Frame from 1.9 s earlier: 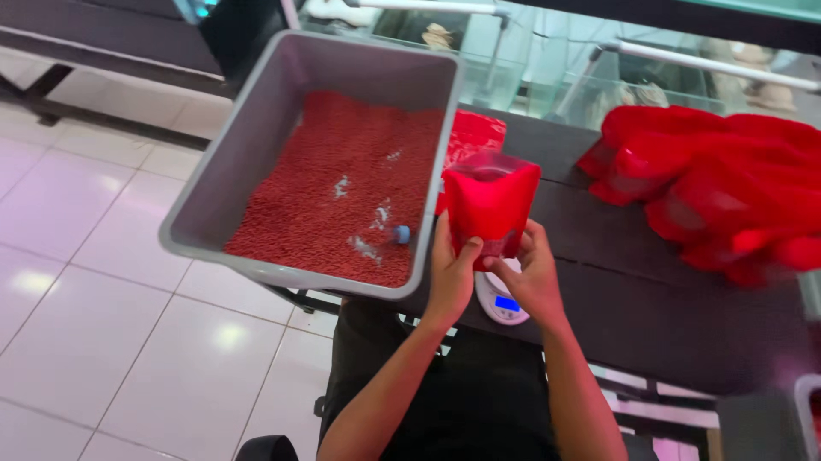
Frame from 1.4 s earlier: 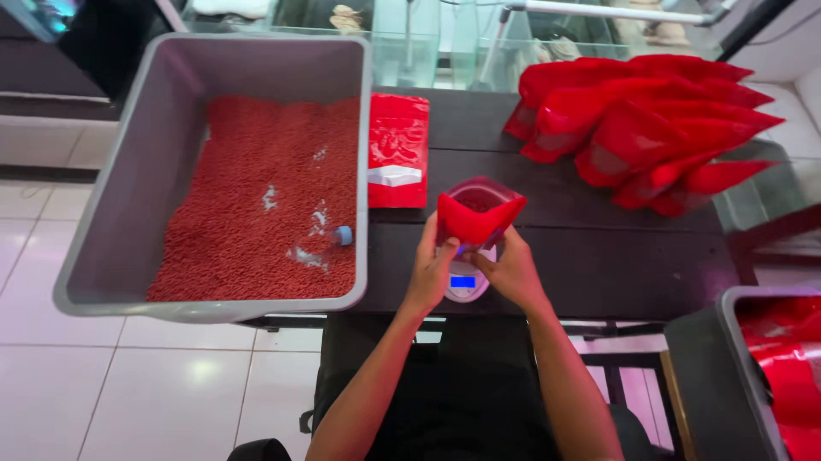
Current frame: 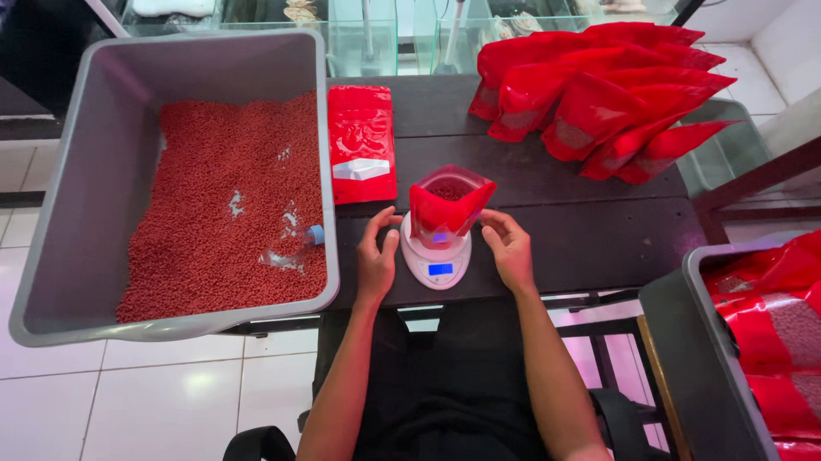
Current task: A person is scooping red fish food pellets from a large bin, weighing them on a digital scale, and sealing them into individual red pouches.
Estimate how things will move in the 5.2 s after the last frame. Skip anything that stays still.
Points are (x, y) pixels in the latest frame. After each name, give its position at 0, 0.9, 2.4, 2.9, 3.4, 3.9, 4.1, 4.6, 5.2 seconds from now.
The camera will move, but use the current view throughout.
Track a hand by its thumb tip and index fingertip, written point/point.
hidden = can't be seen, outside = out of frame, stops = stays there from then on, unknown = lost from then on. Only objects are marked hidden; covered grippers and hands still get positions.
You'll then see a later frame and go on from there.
red stand-up pouch: (445, 211) (378, 204) (345, 212) (361, 209) (442, 212) stops
left hand: (393, 234)/(392, 207) (389, 231)/(367, 201) (353, 238)/(336, 209) (378, 232)/(342, 205) (431, 238)/(414, 200) (425, 248)/(410, 199) (403, 246)/(396, 204) (395, 241)/(394, 212) (396, 242)/(399, 214)
right hand: (482, 227)/(481, 210) (409, 258)/(437, 204) (388, 235)/(396, 181) (403, 250)/(428, 211) (431, 256)/(447, 229) (465, 240)/(469, 201) (514, 214)/(499, 194) (497, 219)/(488, 204) (490, 220)/(484, 208)

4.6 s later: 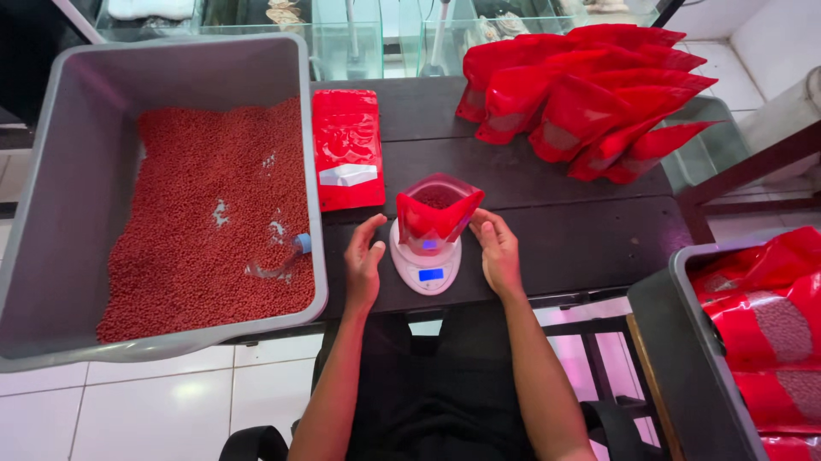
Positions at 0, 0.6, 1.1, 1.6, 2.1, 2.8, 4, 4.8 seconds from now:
red stand-up pouch: (435, 218) (435, 218) (435, 218) (427, 211) (355, 215) (337, 217) (357, 215) (439, 215)
left hand: (382, 246)/(381, 216) (383, 247)/(385, 219) (396, 247)/(389, 215) (419, 245)/(404, 214) (377, 246)/(341, 215) (362, 245)/(326, 222) (375, 237)/(328, 217) (427, 240)/(404, 195)
right hand: (484, 220)/(475, 206) (477, 222)/(471, 210) (452, 243)/(458, 219) (448, 235)/(449, 232) (389, 258)/(415, 204) (370, 249)/(390, 186) (391, 259)/(418, 222) (427, 255)/(445, 221)

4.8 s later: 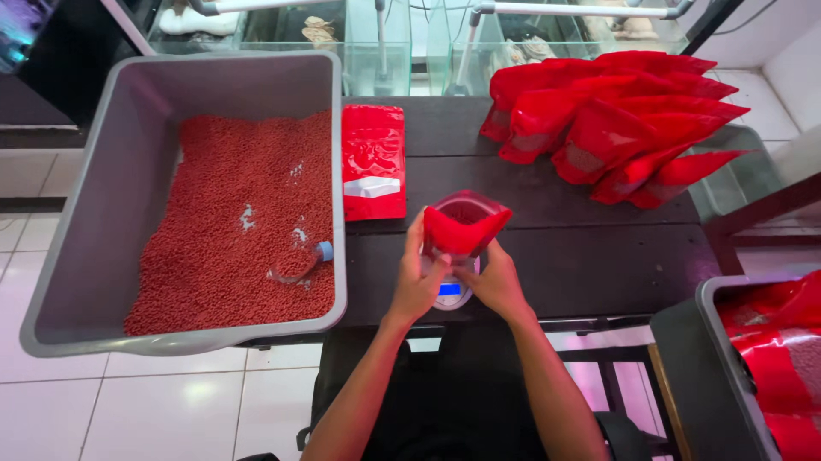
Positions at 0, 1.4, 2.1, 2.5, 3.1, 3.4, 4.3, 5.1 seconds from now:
red stand-up pouch: (462, 230) (455, 231) (456, 231) (501, 233) (564, 272) (561, 277) (572, 280) (572, 281)
left hand: (449, 254)/(428, 209) (405, 251)/(393, 224) (424, 239)/(415, 208) (489, 231)/(491, 213) (558, 253)/(566, 252) (559, 258)/(569, 256) (586, 274)/(586, 266) (584, 270)/(589, 265)
right hand: (447, 270)/(467, 237) (490, 252)/(491, 231) (488, 246)/(492, 218) (510, 238)/(507, 227) (587, 278)/(591, 264) (570, 278)/(576, 268) (583, 274)/(587, 268) (595, 279)/(600, 277)

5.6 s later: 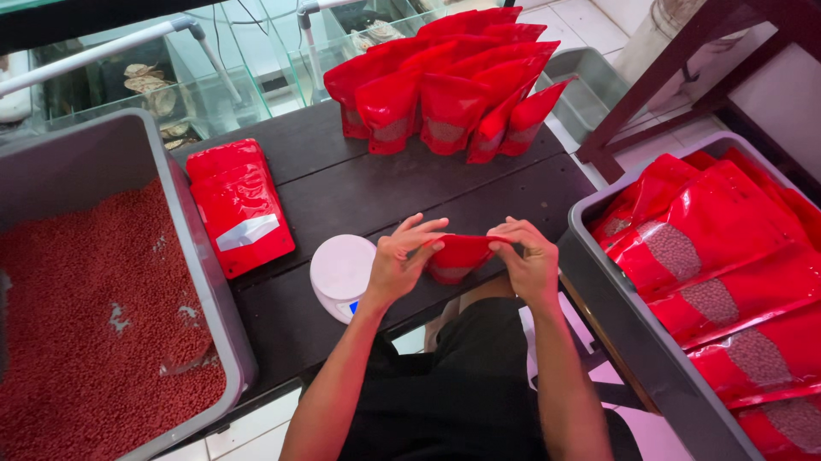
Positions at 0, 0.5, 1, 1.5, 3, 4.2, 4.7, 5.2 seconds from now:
red stand-up pouch: (458, 254) (456, 256) (456, 260) (452, 242) (409, 131) stops
left hand: (444, 243)/(450, 235) (464, 243)/(462, 238) (464, 279)/(436, 223) (454, 260)/(435, 240) (413, 165)/(386, 154) (409, 178)/(397, 170) (361, 204)/(362, 196) (293, 317)/(292, 305)
right hand: (488, 242)/(489, 239) (467, 243)/(471, 238) (449, 291)/(468, 231) (445, 267)/(461, 239) (414, 166)/(435, 142) (424, 172)/(425, 165) (386, 202)/(386, 185) (275, 268)/(247, 242)

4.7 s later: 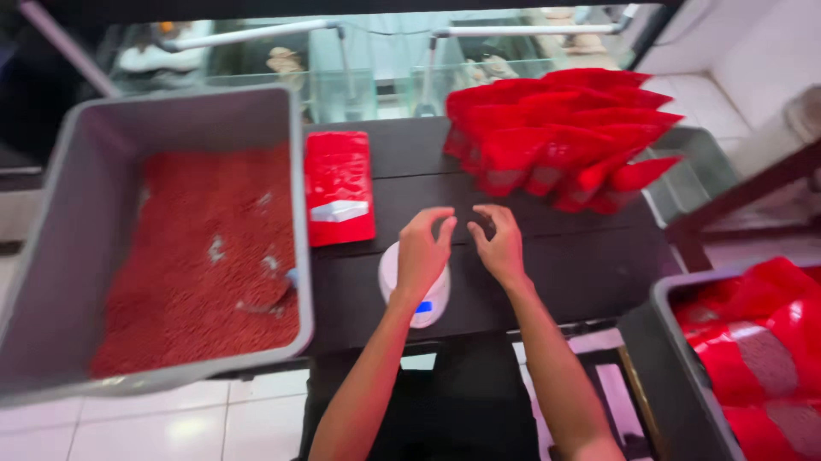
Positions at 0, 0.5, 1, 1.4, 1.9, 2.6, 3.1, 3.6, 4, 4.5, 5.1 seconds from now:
red stand-up pouch: (339, 187) (343, 190) (375, 208) (408, 231) (386, 272) (382, 265) (363, 278) (373, 278) (386, 264) (433, 260) (430, 269)
left hand: (452, 217)/(454, 210) (359, 300)/(361, 289) (356, 274)/(334, 259) (362, 264)/(362, 256) (387, 276)/(383, 262) (389, 286)/(379, 264) (398, 288)/(374, 267) (397, 300)/(379, 261) (434, 293)/(428, 254) (387, 270)/(356, 243) (378, 259)/(366, 250)
right hand: (470, 223)/(475, 208) (351, 252)/(336, 221) (417, 203)/(405, 199) (455, 219)/(472, 190) (379, 308)/(382, 260) (405, 284)/(396, 273) (404, 294)/(398, 291) (423, 281)/(413, 298) (448, 307)/(435, 287) (474, 289)/(467, 262) (470, 304)/(464, 274)

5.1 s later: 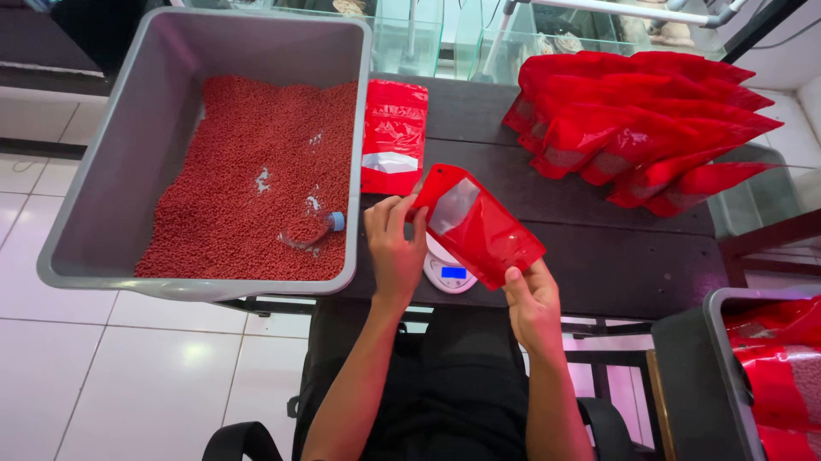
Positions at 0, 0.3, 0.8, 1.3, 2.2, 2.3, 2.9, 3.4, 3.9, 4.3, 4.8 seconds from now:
red stand-up pouch: (475, 227) (472, 224) (489, 210) (473, 231) (339, 172) (265, 169) (139, 177) (184, 203) (148, 182) (118, 180) (132, 182)
clear bottle scoop with blue cap: (313, 229) (313, 229) (313, 229) (313, 229) hidden hidden (314, 226) (245, 135) (203, 116) (222, 159) (248, 190)
left hand: (425, 206)/(416, 194) (407, 204)/(409, 206) (438, 224)/(402, 189) (466, 242)/(468, 188) (376, 218)/(294, 137) (323, 208)/(222, 133) (200, 191)/(96, 140) (237, 222)/(174, 163) (193, 191)/(116, 160) (162, 181)/(82, 163) (177, 188)/(98, 162)
right hand: (511, 267)/(509, 238) (521, 264)/(505, 260) (523, 242)/(514, 233) (501, 269)/(492, 251) (369, 255)/(349, 166) (338, 227)/(318, 163) (339, 237)/(330, 215) (281, 157)/(260, 112) (250, 121)/(216, 98) (243, 160)/(234, 156) (275, 200)/(261, 187)

